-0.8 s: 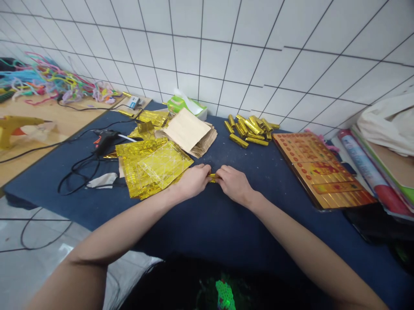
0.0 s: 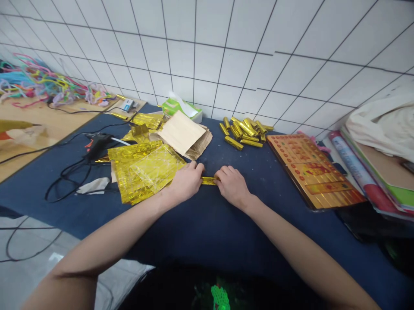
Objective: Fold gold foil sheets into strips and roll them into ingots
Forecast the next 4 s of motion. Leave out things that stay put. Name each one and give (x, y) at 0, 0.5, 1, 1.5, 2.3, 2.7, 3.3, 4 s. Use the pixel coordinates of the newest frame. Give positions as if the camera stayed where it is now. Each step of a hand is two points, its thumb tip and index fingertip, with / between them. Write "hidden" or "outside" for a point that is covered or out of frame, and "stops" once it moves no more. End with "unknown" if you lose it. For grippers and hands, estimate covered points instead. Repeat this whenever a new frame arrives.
left hand: (200, 178)/(202, 174) (210, 199)/(209, 185) (207, 193)/(204, 190) (206, 196)/(207, 185) (212, 210)/(208, 183) (215, 219)/(213, 189) (214, 224)/(213, 190) (217, 217)/(214, 190)
right hand: (216, 180)/(217, 180) (216, 180)/(217, 181) (217, 181)/(218, 183) (217, 176)/(217, 179) (214, 202)/(210, 179) (221, 185)/(212, 177) (219, 204)/(216, 178) (220, 201)/(217, 177)

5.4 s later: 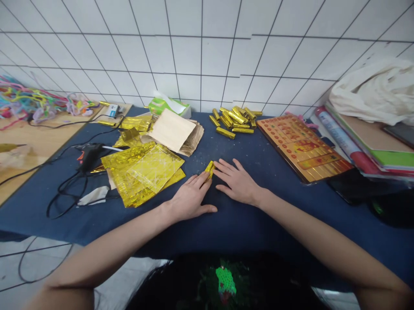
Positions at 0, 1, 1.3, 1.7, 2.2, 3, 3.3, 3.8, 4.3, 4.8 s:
folded gold foil strip: (208, 171) (207, 171) (209, 172) (209, 173) (211, 171) (209, 171) (210, 167) (215, 169) (215, 170) (226, 178)
left hand: (215, 210)/(212, 181) (216, 214)/(213, 181) (216, 214)/(212, 182) (207, 188)/(207, 184) (204, 178)/(207, 179) (204, 176)/(202, 175) (202, 167)/(202, 168) (227, 169)/(221, 170) (215, 164)/(209, 166) (228, 180)/(223, 187)
right hand: (218, 185)/(212, 172) (215, 201)/(208, 170) (214, 187)/(209, 166) (217, 183)/(214, 172) (217, 171)/(215, 173) (215, 166)/(212, 164) (214, 173)/(219, 175) (219, 175)/(219, 184) (222, 176)/(232, 188) (229, 172)/(239, 181)

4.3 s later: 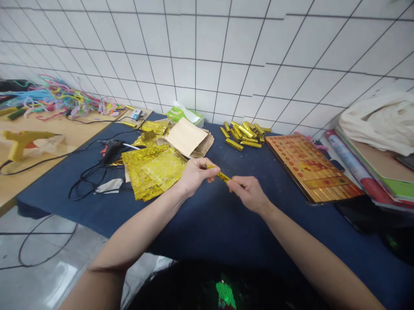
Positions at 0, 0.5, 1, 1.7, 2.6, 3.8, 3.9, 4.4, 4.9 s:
folded gold foil strip: (222, 176) (231, 185) (228, 186) (224, 179) (219, 183) (219, 179) stops
left hand: (223, 170)/(217, 171) (233, 187)/(228, 193) (228, 185)/(223, 193) (221, 177)/(216, 184) (222, 177)/(212, 185) (219, 170)/(210, 180) (220, 173)/(213, 182) (216, 165)/(207, 176) (215, 165)/(209, 180)
right hand: (228, 182)/(236, 195) (234, 179)/(243, 190) (224, 182)/(235, 196) (230, 174)/(236, 188) (221, 185)/(227, 197) (221, 182)/(225, 193) (220, 183)/(223, 194) (220, 183)/(225, 197) (223, 182)/(228, 186)

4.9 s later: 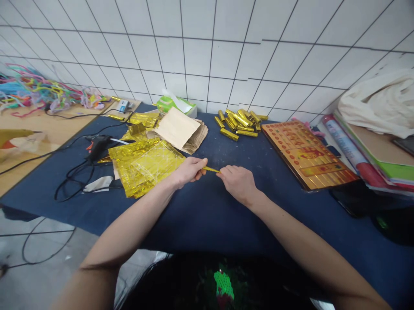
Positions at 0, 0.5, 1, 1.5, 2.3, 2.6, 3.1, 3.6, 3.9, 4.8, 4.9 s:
left hand: (209, 157)/(203, 173) (215, 173)/(211, 180) (209, 158)/(204, 174) (216, 173)/(214, 183) (214, 168)/(207, 175) (213, 170)/(211, 178) (212, 163)/(209, 166) (212, 166)/(207, 173) (209, 158)/(206, 167) (213, 166)/(208, 176) (207, 159)/(201, 169)
right hand: (217, 174)/(223, 177) (215, 180)/(219, 191) (220, 172)/(224, 178) (215, 176)/(220, 186) (217, 174)/(222, 177) (218, 175)/(222, 185) (221, 171)/(226, 180) (218, 174)/(221, 183) (219, 172)/(223, 178) (215, 174)/(220, 186) (218, 171)/(223, 184)

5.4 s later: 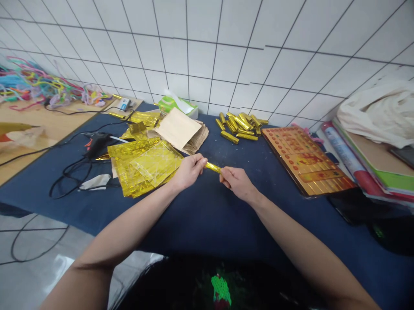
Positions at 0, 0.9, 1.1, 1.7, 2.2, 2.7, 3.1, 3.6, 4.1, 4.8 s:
folded gold foil strip: (213, 168) (212, 171) (213, 170) (221, 178) (222, 176) (224, 173) (226, 174) (224, 176) (225, 176) (215, 168)
left hand: (208, 159)/(203, 170) (208, 162)/(203, 172) (209, 161)/(202, 173) (222, 179)/(218, 188) (225, 179)/(219, 188) (223, 178)/(218, 186) (227, 179)/(220, 187) (226, 183)/(218, 186) (229, 185)/(220, 189) (209, 158)/(203, 167)
right hand: (221, 168)/(222, 183) (217, 175)/(222, 189) (218, 175)/(225, 187) (219, 174)/(226, 186) (222, 169)/(230, 184) (228, 163)/(236, 177) (223, 168)/(233, 184) (226, 166)/(238, 181) (221, 172)/(233, 186) (221, 175)/(230, 189)

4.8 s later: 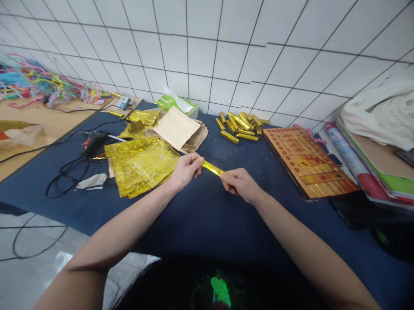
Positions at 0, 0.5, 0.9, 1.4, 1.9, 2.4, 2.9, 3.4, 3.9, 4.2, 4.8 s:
folded gold foil strip: (213, 169) (212, 176) (211, 176) (213, 170) (211, 170) (216, 172) (214, 172) (218, 179) (214, 171) (215, 172) (219, 178)
left hand: (207, 159)/(201, 168) (221, 174)/(211, 177) (211, 164)/(203, 170) (207, 160)/(198, 167) (213, 163)/(206, 164) (216, 171)/(213, 167) (213, 165)/(208, 173) (219, 176)/(217, 178) (215, 167)/(210, 169) (214, 170)/(215, 173) (217, 177)/(226, 175)
right hand: (219, 176)/(228, 191) (211, 182)/(215, 195) (213, 183)/(223, 196) (219, 171)/(227, 183) (215, 179)/(221, 191) (231, 161)/(230, 176) (223, 170)/(223, 168) (222, 171)/(223, 173) (225, 171)/(226, 170) stops

